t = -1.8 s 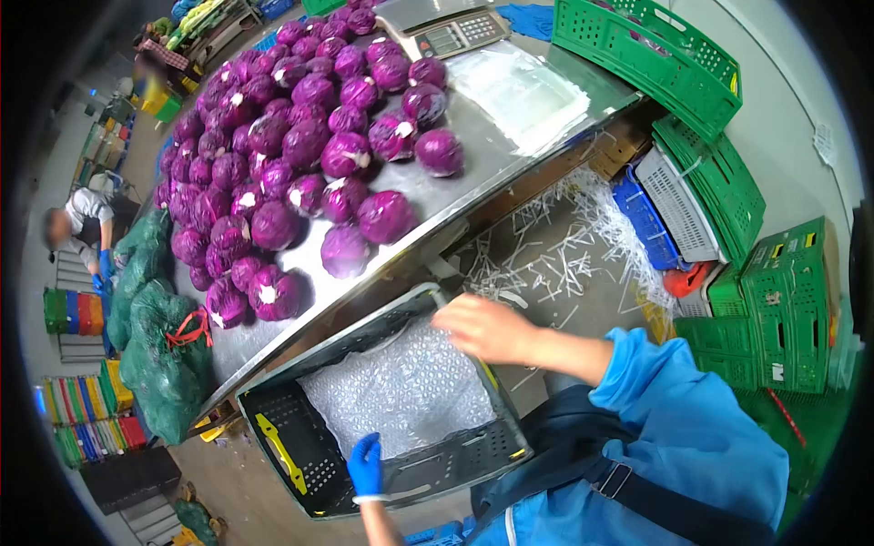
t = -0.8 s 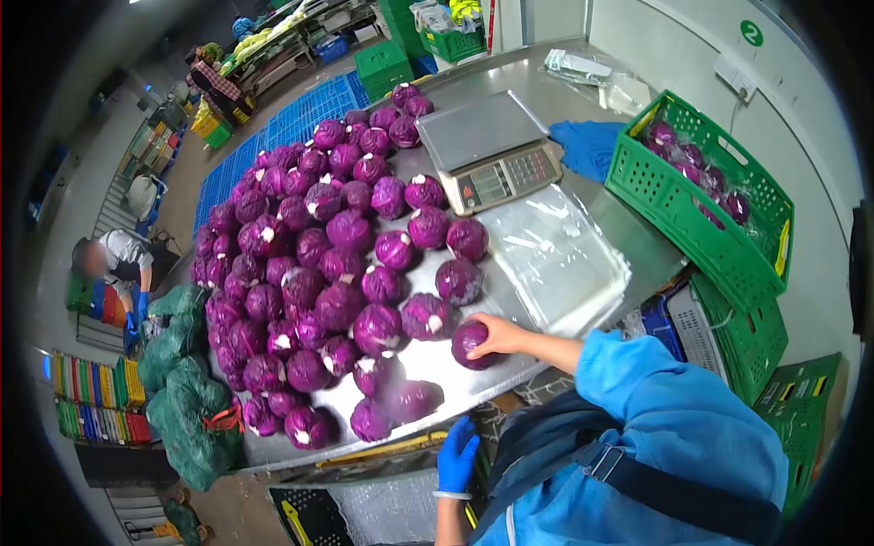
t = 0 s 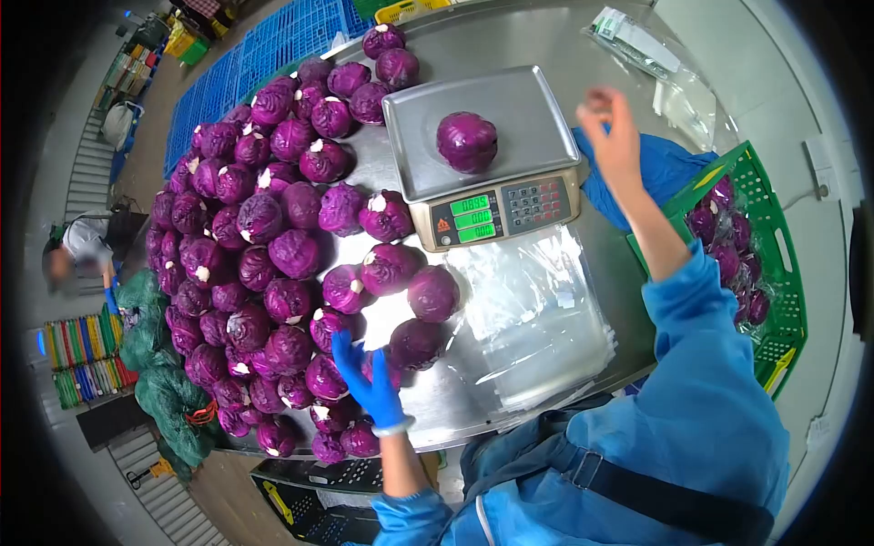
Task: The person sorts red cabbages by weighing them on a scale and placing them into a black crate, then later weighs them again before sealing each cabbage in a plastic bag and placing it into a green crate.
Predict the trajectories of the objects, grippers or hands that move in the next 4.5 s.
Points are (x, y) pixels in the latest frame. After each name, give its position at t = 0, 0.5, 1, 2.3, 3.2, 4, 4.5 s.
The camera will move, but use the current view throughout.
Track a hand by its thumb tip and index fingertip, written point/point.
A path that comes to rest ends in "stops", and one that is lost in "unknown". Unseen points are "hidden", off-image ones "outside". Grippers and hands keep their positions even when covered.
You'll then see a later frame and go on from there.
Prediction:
red cabbage: (467, 141) (481, 133) (365, 210) (322, 505) hidden hidden hidden
red cabbage: (433, 293) (431, 302) (480, 128) (313, 510) (474, 151) (482, 144) (392, 346)
left hand: (376, 353)/(337, 336) (495, 161)/(442, 102) (320, 225)/(351, 193) (314, 505)/(316, 500) (291, 500)/(278, 508) (374, 365)/(338, 334) (339, 359)/(386, 318)
right hand: (570, 113)/(583, 93) (442, 322)/(418, 281) (484, 153)/(486, 98) (319, 529)/(289, 499) (447, 167)/(482, 116) (523, 142)/(532, 79) (410, 325)/(366, 259)

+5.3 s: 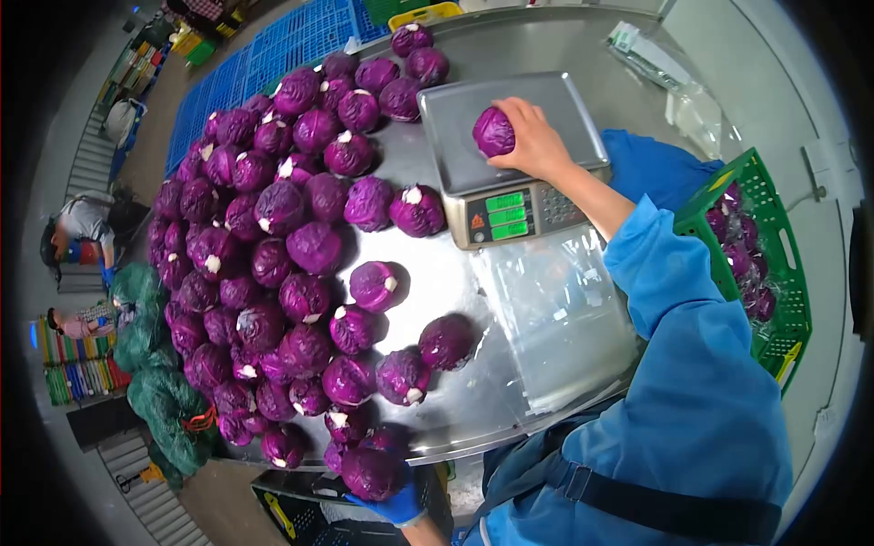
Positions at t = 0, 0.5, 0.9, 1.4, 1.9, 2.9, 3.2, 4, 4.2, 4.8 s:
red cabbage: (370, 472) (369, 490) (364, 515) (352, 544) (328, 517) (324, 511) stops
red cabbage: (497, 131) (505, 134) (444, 253) (344, 516) (320, 506) hidden hidden hidden hidden hidden
dark red cabbage: (447, 341) (447, 341) (447, 341) (447, 341) (447, 341) (434, 350) (470, 252) (506, 132) (509, 128) (406, 222)
red cabbage: (417, 210) (417, 210) (417, 210) (417, 210) (417, 210) (417, 210) (417, 210) hidden hidden (557, 122)
left hand: (344, 495)/(357, 460) (349, 506)/(353, 473) (347, 536)/(349, 498) outside/(350, 538) (325, 509)/(326, 517) (345, 449)/(314, 436) (392, 402)/(363, 380) (466, 146)/(431, 97) (522, 148)/(489, 80) (411, 226)/(386, 204)
right hand: (492, 161)/(497, 99) (532, 124)/(549, 104) (460, 306)/(442, 216) (354, 542)/(308, 506) (328, 511)/(308, 512) (444, 374)/(416, 340) (468, 285)/(464, 219) (398, 225)/(392, 210) (420, 261)/(410, 250) (575, 110)/(583, 53)

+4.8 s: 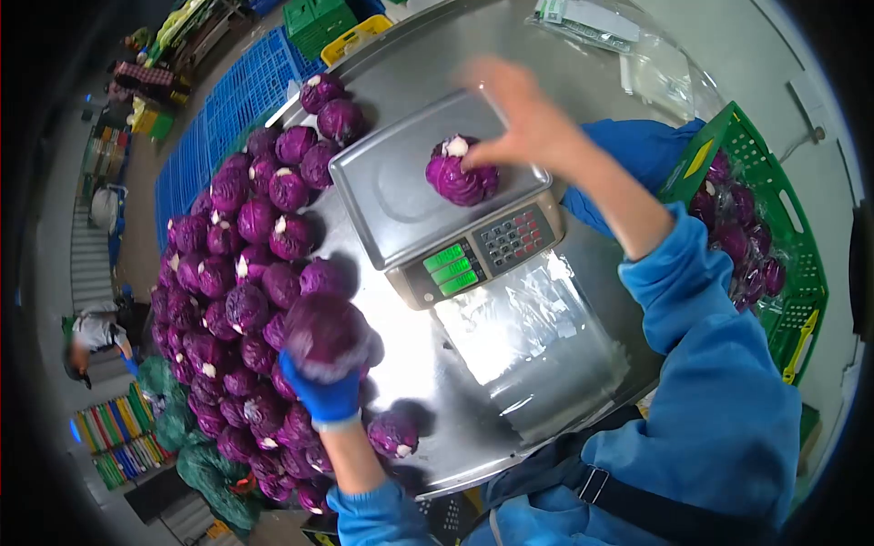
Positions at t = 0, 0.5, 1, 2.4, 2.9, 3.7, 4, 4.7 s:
dark red cabbage: (328, 336) outside outside outside (379, 541) stops
red cabbage: (462, 171) (447, 173) outside (374, 531) hidden hidden hidden hidden
small red cabbage: (348, 355) (348, 355) (348, 355) (348, 355) (348, 355) (351, 268) (418, 196) (424, 185)
red cabbage: (393, 433) (393, 433) (393, 433) (393, 433) (393, 433) (393, 433) (393, 433) (373, 372)
left hand: (329, 344)/(308, 320) outside/(330, 543) outside (382, 545)/outside (384, 532)/(377, 529) (340, 513)/(319, 509) (385, 463)/(351, 451) (388, 392)/(331, 348)
right hand: (473, 155)/(462, 76) (432, 195)/(443, 140) outside (377, 539)/(364, 520) outside (366, 298)/(325, 258) (416, 209)/(400, 148) (414, 196)/(426, 143)

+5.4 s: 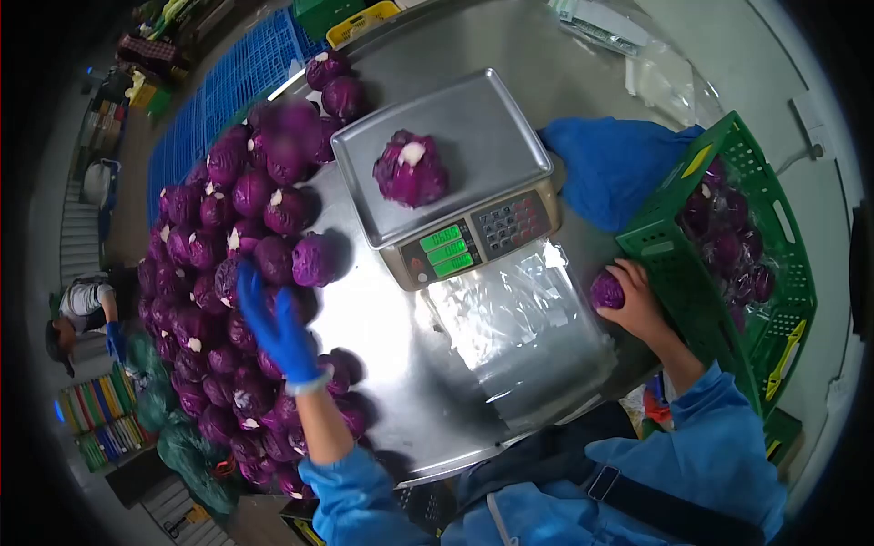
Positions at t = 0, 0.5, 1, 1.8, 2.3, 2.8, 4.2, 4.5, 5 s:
dark red cabbage: (358, 529) (358, 529) (358, 529) hidden hidden (352, 517) (353, 508) stops
red cabbage: (411, 169) (409, 178) outside (353, 529) outside (367, 535) (366, 525) stops
red cabbage: (248, 447) (248, 447) (248, 447) (248, 447) (248, 447) (248, 447) (249, 485) (298, 328) (393, 191)
left hand: (285, 297)/(248, 274) (342, 497)/(323, 490) outside/(355, 544) (347, 538)/(350, 527) outside (361, 537)/(370, 540) (287, 519)/(272, 515) (276, 489)/(260, 482) (263, 389)/(228, 390)
right hand: (603, 306)/(609, 262) (406, 176)/(408, 142) (352, 525)/(329, 508) (377, 540)/(373, 538) (368, 537)/(365, 539) (353, 518)/(346, 522) (265, 495)/(236, 466) (294, 352)/(295, 299) (401, 215)/(395, 143)

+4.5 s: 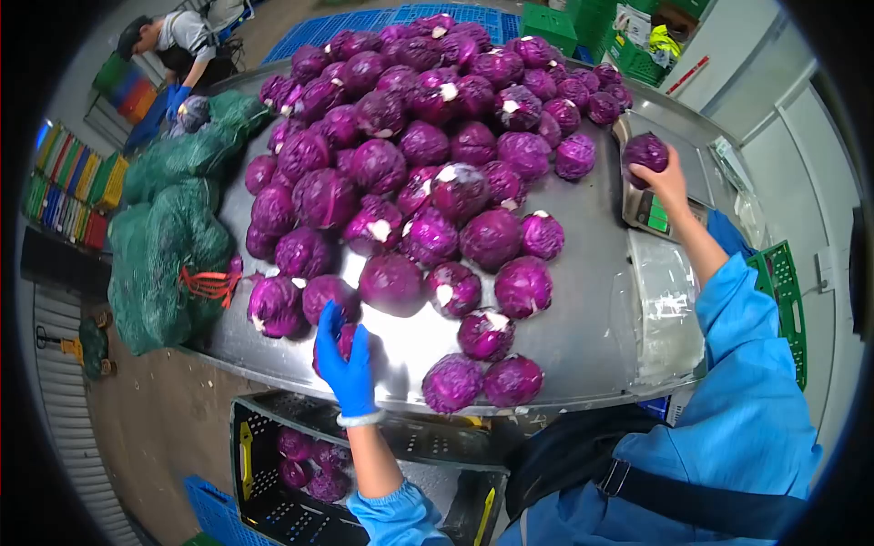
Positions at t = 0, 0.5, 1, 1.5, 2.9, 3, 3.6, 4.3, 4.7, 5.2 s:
red cabbage: (645, 157) (683, 155) (723, 139) (674, 143) (374, 450) (376, 454) (376, 454) hidden hidden hidden
red cabbage: (460, 191) (455, 182) (710, 182) (697, 171) (396, 470) (387, 465) (364, 484) hidden hidden hidden
bright red cabbage: (574, 157) (574, 157) (574, 157) (574, 157) (574, 157) (574, 157) (574, 157) (582, 153) (678, 154) (707, 154)
red cabbage: (518, 108) (518, 108) (518, 108) (518, 108) (518, 108) (518, 108) (518, 108) (518, 108) (518, 108) (620, 87)
left hand: (364, 327)/(332, 304) (487, 191)/(439, 159) (722, 177)/(698, 130) (680, 142)/(659, 117) (362, 457)/(370, 450) (361, 476)/(366, 464) (358, 486)/(361, 482) (474, 348)/(440, 336) (551, 134)/(530, 95) (641, 104)/(616, 63)
right hand: (634, 166)/(660, 143) (672, 169)/(691, 138) (733, 183)/(723, 169) (704, 181)/(715, 152) (383, 516)/(356, 473) (366, 505)/(357, 466) (403, 528)/(387, 524) (585, 163)/(595, 131) (676, 168)/(686, 140) (721, 172)/(718, 160)

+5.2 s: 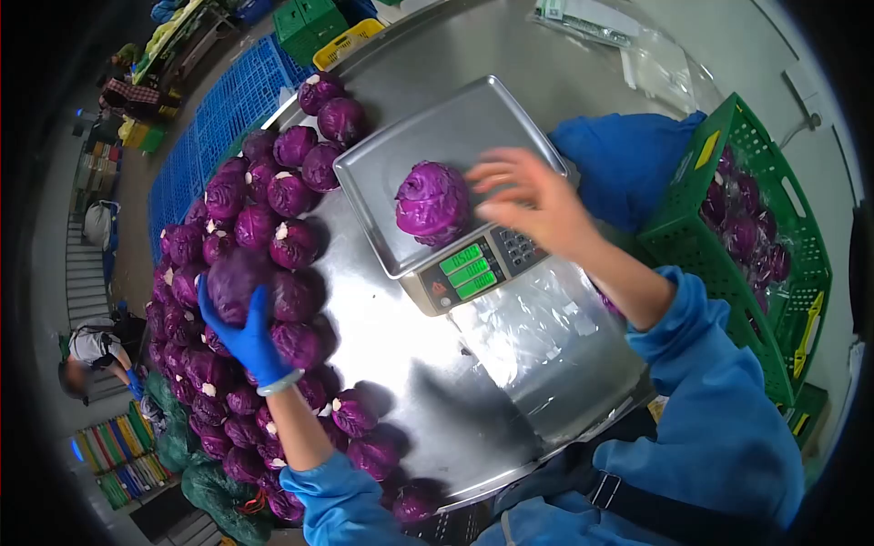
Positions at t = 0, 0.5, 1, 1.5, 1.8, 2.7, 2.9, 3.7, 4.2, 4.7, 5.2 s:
bright red cabbage: (433, 202) (436, 193) (618, 334) (632, 341) (639, 345) stops
red cabbage: (239, 285) (512, 138) (479, 157) (469, 160) (463, 155) (631, 290) stops
red cabbage: (322, 167) (322, 167) (322, 167) (322, 167) (322, 167) (322, 167) (322, 167) (451, 173) (464, 189) (464, 189) (419, 184)
red cabbage: (340, 120) (340, 120) (340, 120) (340, 120) (340, 120) (340, 120) (340, 120) (340, 120) (338, 126) (469, 51) (499, 151)
left hand: (265, 288)/(205, 277) (467, 225)/(405, 165) (631, 363)/(607, 299) (644, 359)/(646, 314) (504, 353)/(477, 326) (436, 371)/(432, 358) (427, 363)/(424, 349) (422, 335)/(419, 324) (402, 338)/(397, 328) (374, 261)/(351, 240) (447, 193)/(392, 156)
right hand: (484, 215)/(481, 159) (502, 174)/(521, 100) (491, 189)/(460, 133) (516, 149)/(520, 79) (464, 177)/(462, 104) (558, 294)/(535, 259) (330, 217)/(303, 178) (432, 220)/(386, 172) (312, 131)/(328, 97) (465, 35)/(463, 19) (504, 177)/(497, 121)

